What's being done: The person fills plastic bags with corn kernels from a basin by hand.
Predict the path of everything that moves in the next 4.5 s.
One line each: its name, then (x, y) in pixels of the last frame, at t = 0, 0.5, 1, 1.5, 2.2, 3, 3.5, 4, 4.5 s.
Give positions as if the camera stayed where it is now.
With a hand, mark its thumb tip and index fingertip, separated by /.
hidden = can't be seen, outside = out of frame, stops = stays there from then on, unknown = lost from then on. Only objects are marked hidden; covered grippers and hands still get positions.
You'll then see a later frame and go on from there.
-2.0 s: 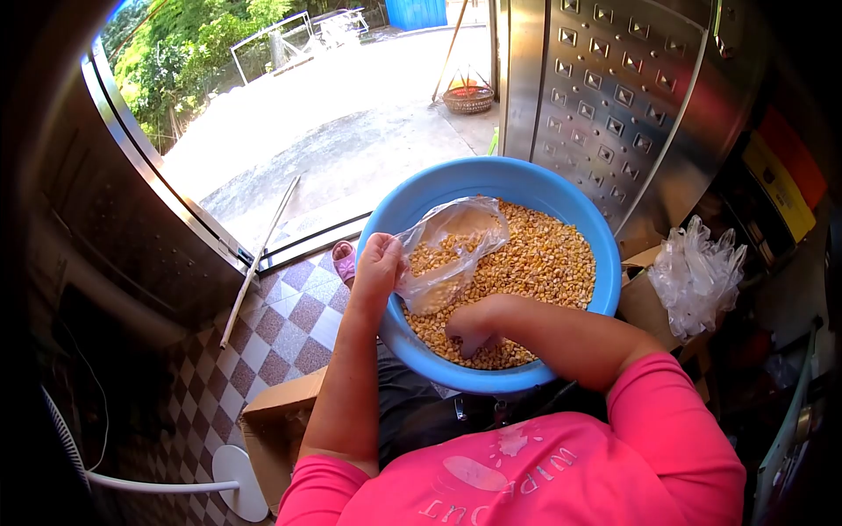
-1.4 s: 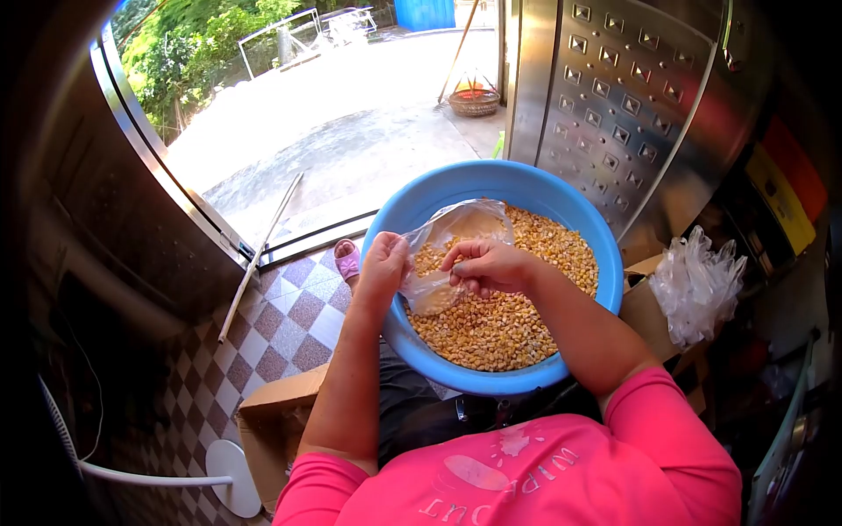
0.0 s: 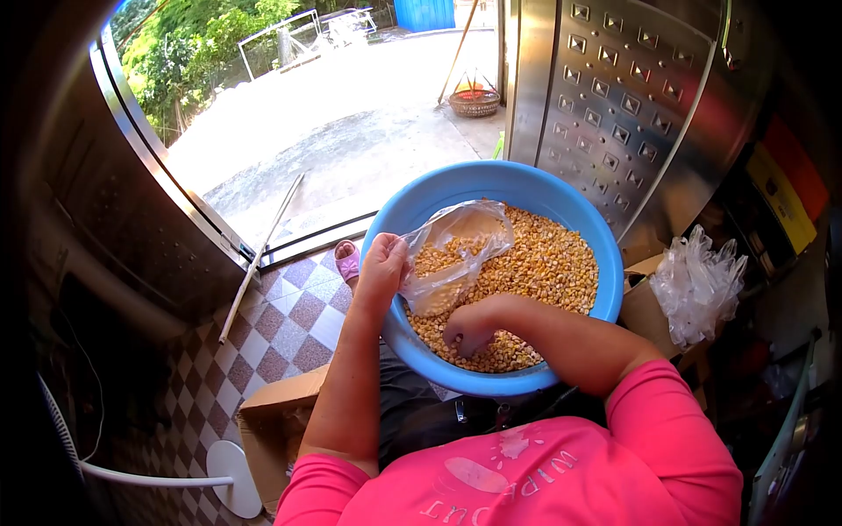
right hand: (468, 353)/(458, 349) (459, 248)/(453, 243) (456, 278)/(445, 276) (462, 360)/(438, 355) (468, 263)/(457, 260) (459, 330)/(448, 324) (467, 342)/(459, 344) (460, 247)/(449, 240) (461, 254)/(449, 244)

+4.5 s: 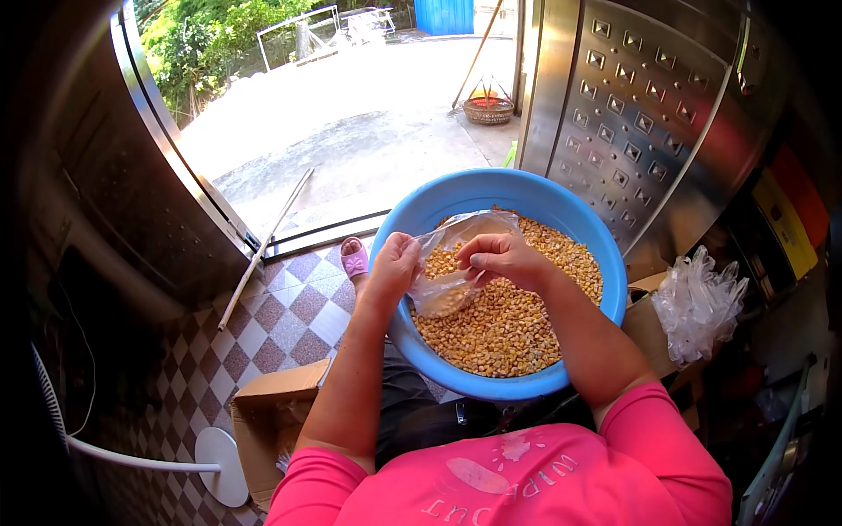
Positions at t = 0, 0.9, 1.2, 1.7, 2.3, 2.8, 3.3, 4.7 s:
right hand: (472, 258)/(460, 248) (472, 316)/(463, 317) (471, 255)/(461, 244) (464, 289)/(452, 284) (471, 353)/(462, 356) (468, 257)/(457, 250) (469, 251)/(457, 239) (464, 254)/(456, 248)

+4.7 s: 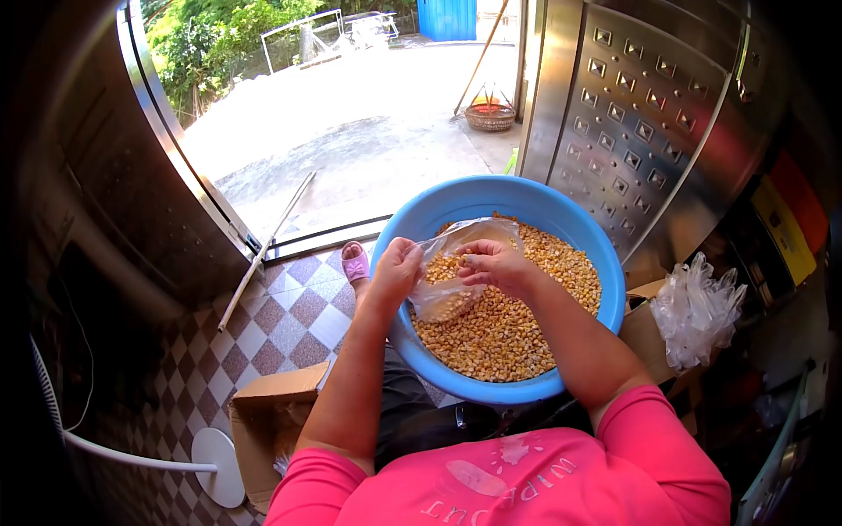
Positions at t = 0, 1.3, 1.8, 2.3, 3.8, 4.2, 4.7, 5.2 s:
right hand: (465, 260)/(457, 254) (472, 332)/(464, 336) (466, 265)/(455, 246) (458, 345)/(445, 337) (468, 267)/(459, 251) (459, 356)/(443, 349) (474, 358)/(464, 361) (461, 270)/(451, 262)

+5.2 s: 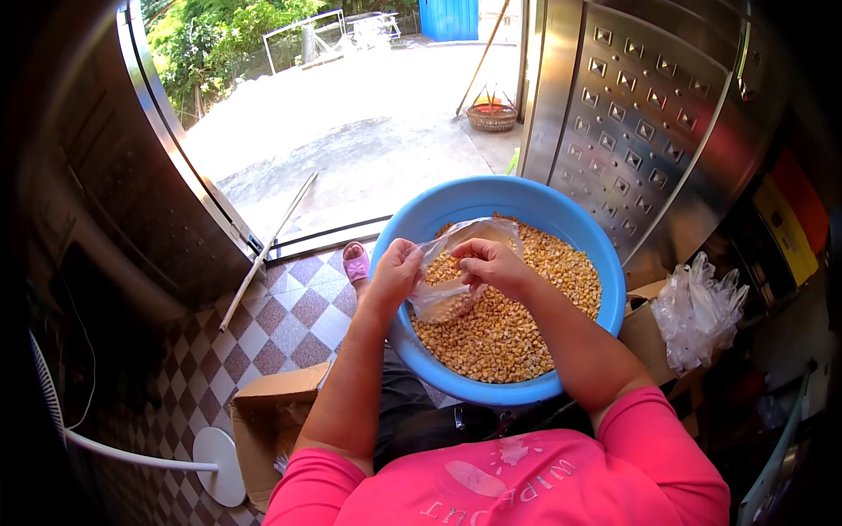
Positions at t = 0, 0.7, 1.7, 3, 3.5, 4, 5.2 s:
clear plastic bag: (447, 272) (455, 274) (468, 257) (479, 284) (485, 303) (480, 318) (486, 349)
left hand: (422, 248)/(421, 254) (419, 248)/(419, 254) (415, 203)/(413, 207) (389, 282)/(384, 283) (414, 270)/(428, 276) (402, 324)/(410, 336) (499, 330)/(513, 320)
right hand: (460, 270)/(450, 263) (499, 238)/(500, 235) (540, 194)/(523, 198) (534, 199)/(527, 212) (541, 230)/(546, 242) (579, 277)/(575, 285) (483, 295)/(485, 294)

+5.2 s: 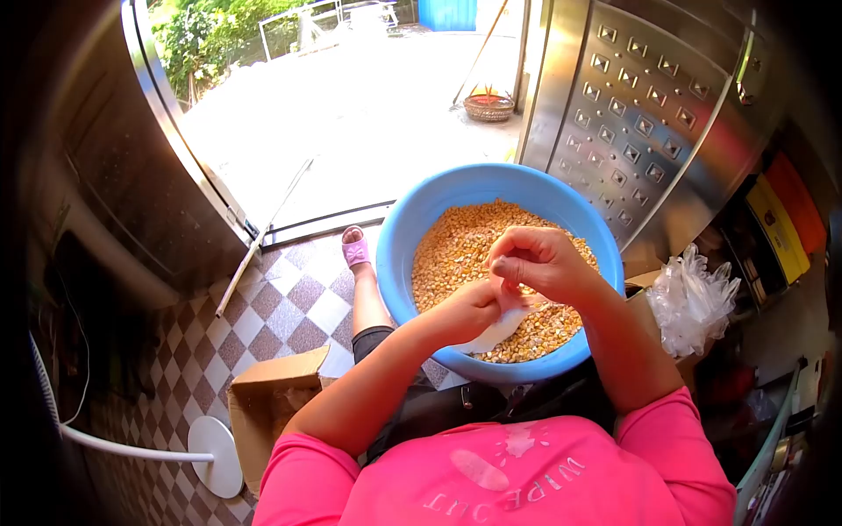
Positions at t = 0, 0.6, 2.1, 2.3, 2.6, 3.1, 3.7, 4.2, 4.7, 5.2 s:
clear plastic bag: (497, 326) (488, 308) hidden hidden hidden hidden hidden hidden hidden hidden
clear plastic bag: hidden hidden hidden hidden hidden hidden hidden (697, 281) (704, 246) (533, 223)
left hand: (508, 308)/(522, 299) (472, 262)/(482, 271) unknown

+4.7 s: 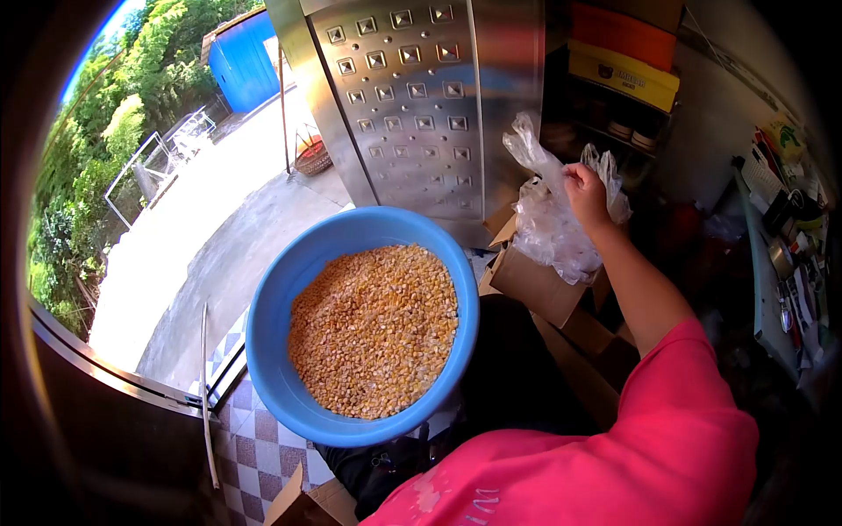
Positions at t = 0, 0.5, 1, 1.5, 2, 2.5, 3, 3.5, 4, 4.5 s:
clear plastic bag: (539, 155) (314, 297) (324, 349) (313, 359) (313, 370) (320, 346) (293, 343) (305, 339) (294, 336) (288, 352)
left hand: (344, 494)/(348, 496) (286, 473)/(290, 462) (263, 376)/(272, 373) (284, 381)/(295, 377) (248, 401)/(258, 395) (253, 355)/(259, 353) (240, 364)/(237, 359) (268, 359)/(278, 348) (271, 353)/(278, 356) (233, 368)/(238, 364)
right hand: (565, 182)/(561, 172) (385, 294)/(375, 296) (372, 314)/(364, 320) (316, 372)/(283, 358) (354, 323)/(331, 297) (344, 298)/(351, 302) (315, 299)/(321, 303) (307, 263)/(312, 267) (303, 269)/(296, 262) (318, 329)/(314, 316)

